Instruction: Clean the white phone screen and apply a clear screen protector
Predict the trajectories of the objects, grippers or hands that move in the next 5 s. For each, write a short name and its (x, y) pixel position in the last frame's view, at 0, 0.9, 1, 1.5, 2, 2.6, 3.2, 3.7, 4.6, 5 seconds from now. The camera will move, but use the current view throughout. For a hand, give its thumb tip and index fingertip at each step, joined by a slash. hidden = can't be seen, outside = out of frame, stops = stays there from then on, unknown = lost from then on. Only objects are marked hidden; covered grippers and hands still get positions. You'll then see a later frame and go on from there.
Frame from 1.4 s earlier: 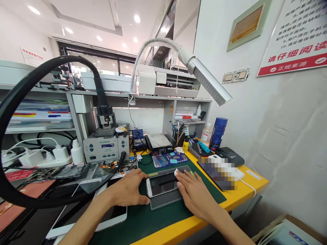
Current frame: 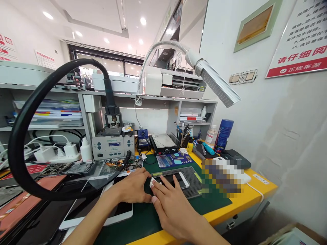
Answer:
small white cleaning wipe: (153, 182) (175, 185) (179, 184) (185, 180) (181, 172) (170, 174) (152, 177) (153, 183) (181, 184) (187, 181)
right hand: (155, 198)/(148, 187) (178, 201)/(170, 188) (181, 199)/(174, 185) (188, 192)/(182, 182) (183, 182)/(178, 173) (171, 184)/(166, 174) (153, 188)/(148, 178) (155, 201)/(149, 190) (183, 201)/(176, 185) (189, 197)/(182, 183)

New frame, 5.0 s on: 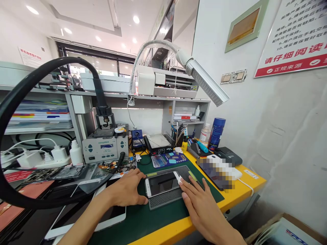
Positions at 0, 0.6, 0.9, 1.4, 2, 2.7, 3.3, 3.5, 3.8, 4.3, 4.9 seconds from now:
small white cleaning wipe: (180, 180) (174, 172) (172, 170) (163, 173) (145, 178) (148, 190) (175, 183) (178, 183) (178, 180) (174, 172) (154, 175)
right hand: (182, 195)/(176, 182) (175, 182)/(170, 173) (173, 179)/(169, 172) (164, 184)/(160, 175) (146, 191)/(141, 181) (149, 212)/(143, 196) (176, 200)/(170, 185) (180, 197)/(174, 183) (180, 192)/(175, 182) (175, 181)/(171, 173) (156, 186)/(151, 177)

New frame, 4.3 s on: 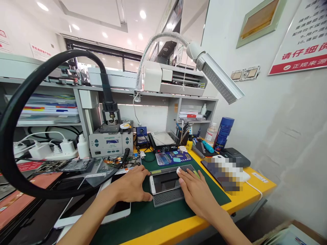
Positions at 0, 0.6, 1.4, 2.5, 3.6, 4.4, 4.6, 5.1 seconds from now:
small white cleaning wipe: (179, 171) (159, 173) (151, 183) (184, 180) (167, 171) (150, 182) (152, 188) (178, 182)
right hand: (180, 180)/(176, 172) (161, 184)/(156, 175) (152, 201)/(146, 188) (186, 196)/(181, 183) (169, 182)/(165, 173) (152, 202)/(146, 188) (153, 208)/(147, 192) (181, 199)/(174, 184)

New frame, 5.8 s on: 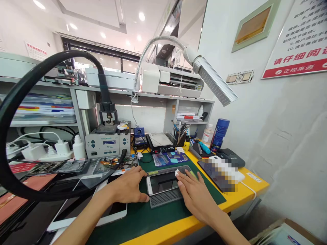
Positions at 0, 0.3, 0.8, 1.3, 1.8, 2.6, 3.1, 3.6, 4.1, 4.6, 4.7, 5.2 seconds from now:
small white cleaning wipe: (177, 174) (172, 171) (151, 175) (148, 181) (155, 187) (182, 178) hidden hidden hidden hidden hidden hidden
left hand: (149, 200)/(147, 176) (149, 200)/(147, 175) (148, 201)/(148, 179) (146, 200)/(148, 179) (149, 200)/(148, 177) (150, 199)/(148, 176) (156, 193)/(153, 170) (156, 195)/(154, 170) (156, 193)/(156, 168) (154, 191)/(158, 165) (154, 191)/(158, 165) (154, 185)/(157, 161)
right hand: (179, 183)/(174, 174) (174, 180)/(170, 172) (151, 186)/(147, 178) (149, 195)/(143, 183) (155, 208)/(149, 191) (185, 189)/(179, 179) (179, 155)/(177, 163) (167, 165)/(166, 173) (171, 173)/(163, 166) (172, 177)/(164, 169) (173, 177)/(164, 169) (174, 176)/(165, 171)

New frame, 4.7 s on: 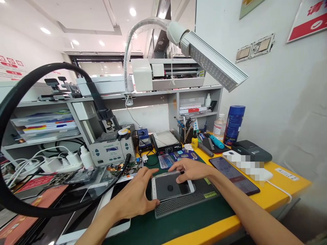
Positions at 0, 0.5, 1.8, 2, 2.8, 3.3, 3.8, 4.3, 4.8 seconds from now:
white smartphone: (173, 186) (172, 186) (149, 172) (146, 169) (152, 175) (151, 174) (149, 174) (153, 176) (156, 180)
small white cleaning wipe: hidden hidden (198, 170) (197, 169) (168, 165) (158, 181) (159, 184) (161, 180) (166, 170)
left hand: (156, 200)/(160, 171) (156, 194)/(158, 166) (147, 166)/(152, 166) (143, 163)/(152, 164) (147, 164)/(158, 165) (148, 167)/(150, 163) (147, 163)/(151, 160) (150, 164)/(156, 161) (154, 168)/(161, 164)
right hand: (178, 182)/(169, 173) (178, 182)/(169, 176) (190, 159)/(194, 161) (200, 174)/(197, 167) (171, 160)/(173, 163) (159, 180)/(158, 188) (157, 185)/(165, 189) (159, 180)/(169, 191) (164, 168)/(171, 179)

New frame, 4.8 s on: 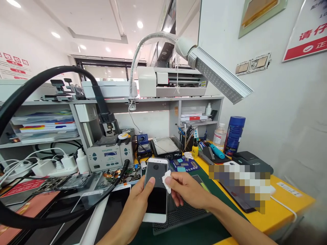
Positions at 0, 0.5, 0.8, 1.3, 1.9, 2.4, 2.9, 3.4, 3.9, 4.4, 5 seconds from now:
white smartphone: (156, 190) (160, 197) (167, 208) (170, 213) (178, 221) (152, 185) (143, 177) (138, 176) (138, 175) (139, 174) (143, 179)
small white cleaning wipe: (167, 180) (175, 167) (182, 172) (181, 178) (176, 177) (172, 176) (161, 189) (156, 193) (143, 208) (151, 200) (158, 206)
left hand: (155, 177)/(162, 172) (164, 180)/(168, 177) (171, 190)/(176, 186) (176, 199)/(181, 196) (180, 210)/(185, 212) (151, 173)/(153, 168) (140, 170)/(139, 166) (137, 169)/(140, 167) (139, 169)/(138, 167) (139, 169)/(137, 161) (143, 170)/(143, 162)
right hand: (165, 178)/(172, 190) (174, 164)/(178, 178) (178, 170)/(188, 180) (179, 174)/(188, 184) (173, 173)/(183, 181) (171, 171)/(179, 181) (160, 187)/(172, 197) (154, 187)/(158, 209) (140, 203)/(146, 230) (149, 193)/(152, 216) (156, 203)/(166, 222)

